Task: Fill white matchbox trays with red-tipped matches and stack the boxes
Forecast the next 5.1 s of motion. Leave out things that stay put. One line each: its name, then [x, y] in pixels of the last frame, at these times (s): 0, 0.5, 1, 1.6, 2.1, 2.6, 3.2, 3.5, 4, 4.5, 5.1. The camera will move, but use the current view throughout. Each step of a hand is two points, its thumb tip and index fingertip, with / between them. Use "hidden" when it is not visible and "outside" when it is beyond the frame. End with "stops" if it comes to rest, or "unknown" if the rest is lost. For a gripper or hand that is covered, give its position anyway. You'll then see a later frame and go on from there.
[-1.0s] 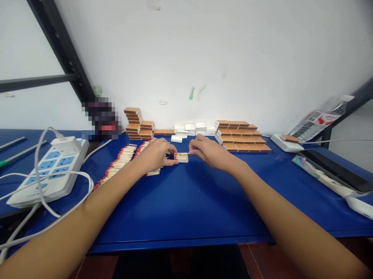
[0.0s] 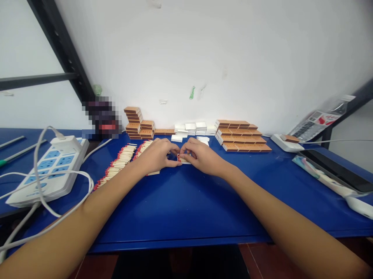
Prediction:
white matchbox tray full of matches: [184, 159] [184, 159] [184, 160] [185, 160] [187, 162] [187, 164] [187, 163] [184, 160] [179, 149] [182, 152] [183, 150]
orange matchbox sleeve: [147, 122] [147, 122] [147, 122] [147, 122] [147, 122] [146, 123] [147, 119] [190, 134] [201, 152] [197, 152] [197, 148]
left hand: [180, 164]/[179, 157] [180, 163]/[180, 156] [181, 163]/[182, 157] [182, 165]/[183, 158] [187, 169]/[181, 162] [187, 170]/[181, 163] [187, 169]/[179, 164] [183, 164]/[178, 160] [177, 154]/[173, 149] [179, 157]/[176, 151] [182, 157]/[179, 150]
right hand: [183, 155]/[182, 157] [183, 156]/[185, 158] [215, 131]/[216, 135] [213, 135]/[213, 138] [183, 128]/[182, 127] [146, 126]/[152, 122] [151, 120]/[154, 120] [191, 136]/[193, 136] [201, 158]/[201, 150] [198, 160]/[196, 151] [197, 155]/[195, 146]

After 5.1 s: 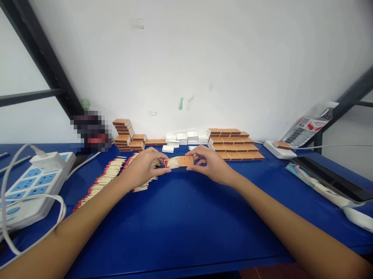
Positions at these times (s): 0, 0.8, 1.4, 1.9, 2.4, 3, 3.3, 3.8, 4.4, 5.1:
orange matchbox sleeve: [185, 161] [181, 164] [178, 183] [237, 128] [252, 131] [252, 131] [250, 130] [247, 131] [244, 132] [244, 132]
left hand: [171, 171]/[169, 163] [175, 171]/[173, 161] [180, 204]/[182, 174] [183, 173]/[179, 168] [182, 175]/[179, 171] [180, 174]/[179, 172] [180, 175]/[180, 172] [176, 175]/[174, 178] [167, 160]/[165, 159] [169, 161]/[168, 160]
right hand: [187, 168]/[186, 158] [183, 173]/[182, 160] [187, 194]/[176, 174] [239, 132]/[242, 125] [253, 131]/[256, 129] [246, 133]/[247, 129] [244, 132]/[246, 129] [221, 136]/[221, 137] [190, 154]/[195, 148] [189, 153]/[192, 149]

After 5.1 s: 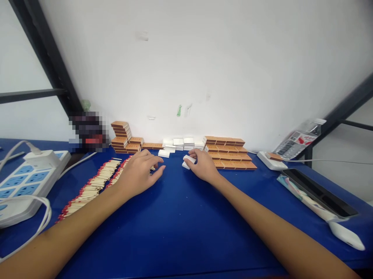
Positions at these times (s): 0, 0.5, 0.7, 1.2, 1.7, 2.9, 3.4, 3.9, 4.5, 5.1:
white matchbox tray: [189, 160] [186, 168] [178, 179] [173, 186] [172, 187] [158, 161] [162, 166] [152, 151] [158, 161] [162, 166]
left hand: [164, 166]/[163, 164] [174, 180]/[169, 170] [176, 186]/[167, 180] [167, 179]/[162, 183] [170, 191]/[165, 184] [159, 166]/[154, 160] [164, 173]/[161, 165] [156, 154]/[148, 151] [159, 167]/[155, 160] [162, 173]/[159, 164]
right hand: [185, 159]/[188, 155] [181, 161]/[180, 163] [175, 169]/[176, 170] [172, 193]/[173, 181] [177, 181]/[175, 180] [174, 174]/[175, 177] [172, 165]/[172, 167] [147, 179]/[153, 179] [173, 179]/[176, 178] [178, 183]/[181, 181]

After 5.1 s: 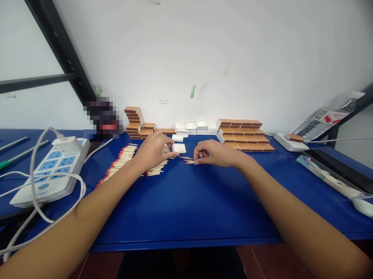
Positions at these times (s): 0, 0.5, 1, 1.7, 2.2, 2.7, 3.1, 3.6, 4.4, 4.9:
white matchbox tray: [179, 148] [178, 148] [179, 149] [183, 150] [178, 144] [185, 154] [178, 142] [178, 142] [177, 142] [184, 151]
small bunch of red-tipped matches: [190, 161] [189, 161] [189, 162] [184, 153] hidden hidden hidden hidden hidden hidden
red-tipped match: hidden hidden hidden [191, 160] [189, 162] [185, 149] hidden hidden hidden hidden
small bunch of red-tipped matches: hidden hidden hidden hidden hidden hidden [185, 159] [183, 157] [183, 156] [185, 150]
left hand: [178, 155]/[174, 147] [177, 155]/[173, 147] [177, 155]/[173, 147] [181, 156]/[178, 148] [178, 151]/[173, 144] [183, 160]/[181, 150] [178, 150]/[173, 143] [177, 148]/[172, 142] [176, 150]/[172, 141] [183, 156]/[179, 148]
right hand: [194, 164]/[196, 163] [193, 166]/[196, 166] [191, 165]/[193, 166] [189, 151]/[190, 152] [193, 161]/[193, 163] [189, 150]/[190, 152] [190, 155]/[190, 154] [186, 158]/[190, 160] [186, 155]/[187, 156] [188, 148]/[189, 149]

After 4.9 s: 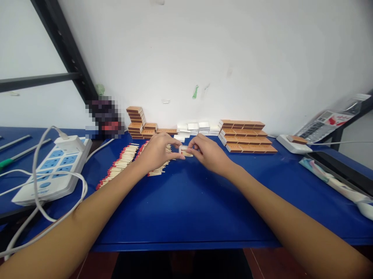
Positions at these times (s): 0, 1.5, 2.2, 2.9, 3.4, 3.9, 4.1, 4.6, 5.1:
white matchbox tray: [186, 151] [187, 152] [176, 136] [176, 135] [176, 136] [177, 145] [181, 149] [180, 142] [179, 142]
small bunch of red-tipped matches: hidden hidden hidden [156, 176] [155, 178] [174, 159] [184, 146] hidden hidden
left hand: [185, 156]/[181, 149] [187, 158]/[184, 150] [178, 142]/[173, 137] [177, 139]/[172, 134] [178, 139]/[172, 134] [174, 149]/[174, 142] [181, 153]/[179, 147] [179, 146]/[177, 142] [178, 147]/[176, 140]
right hand: [190, 149]/[191, 150] [189, 149]/[190, 150] [173, 164]/[174, 164] [167, 171]/[170, 172] [164, 177]/[162, 178] [178, 158]/[179, 160] [189, 146]/[189, 148] [170, 163]/[170, 164] [167, 179]/[167, 180]

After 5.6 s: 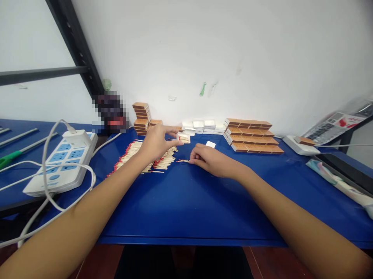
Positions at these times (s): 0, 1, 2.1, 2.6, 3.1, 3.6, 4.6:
small bunch of red-tipped matches: [184, 161] [182, 158] [188, 153] [189, 153] [189, 139] hidden hidden
red-tipped match: hidden hidden [181, 159] [181, 159] [181, 159] [177, 163] [181, 152]
right hand: [190, 160]/[193, 163] [188, 158]/[189, 160] [193, 155]/[193, 156] [194, 151]/[195, 153] [195, 143]/[194, 144] [182, 162]/[183, 165] [187, 151]/[187, 153]

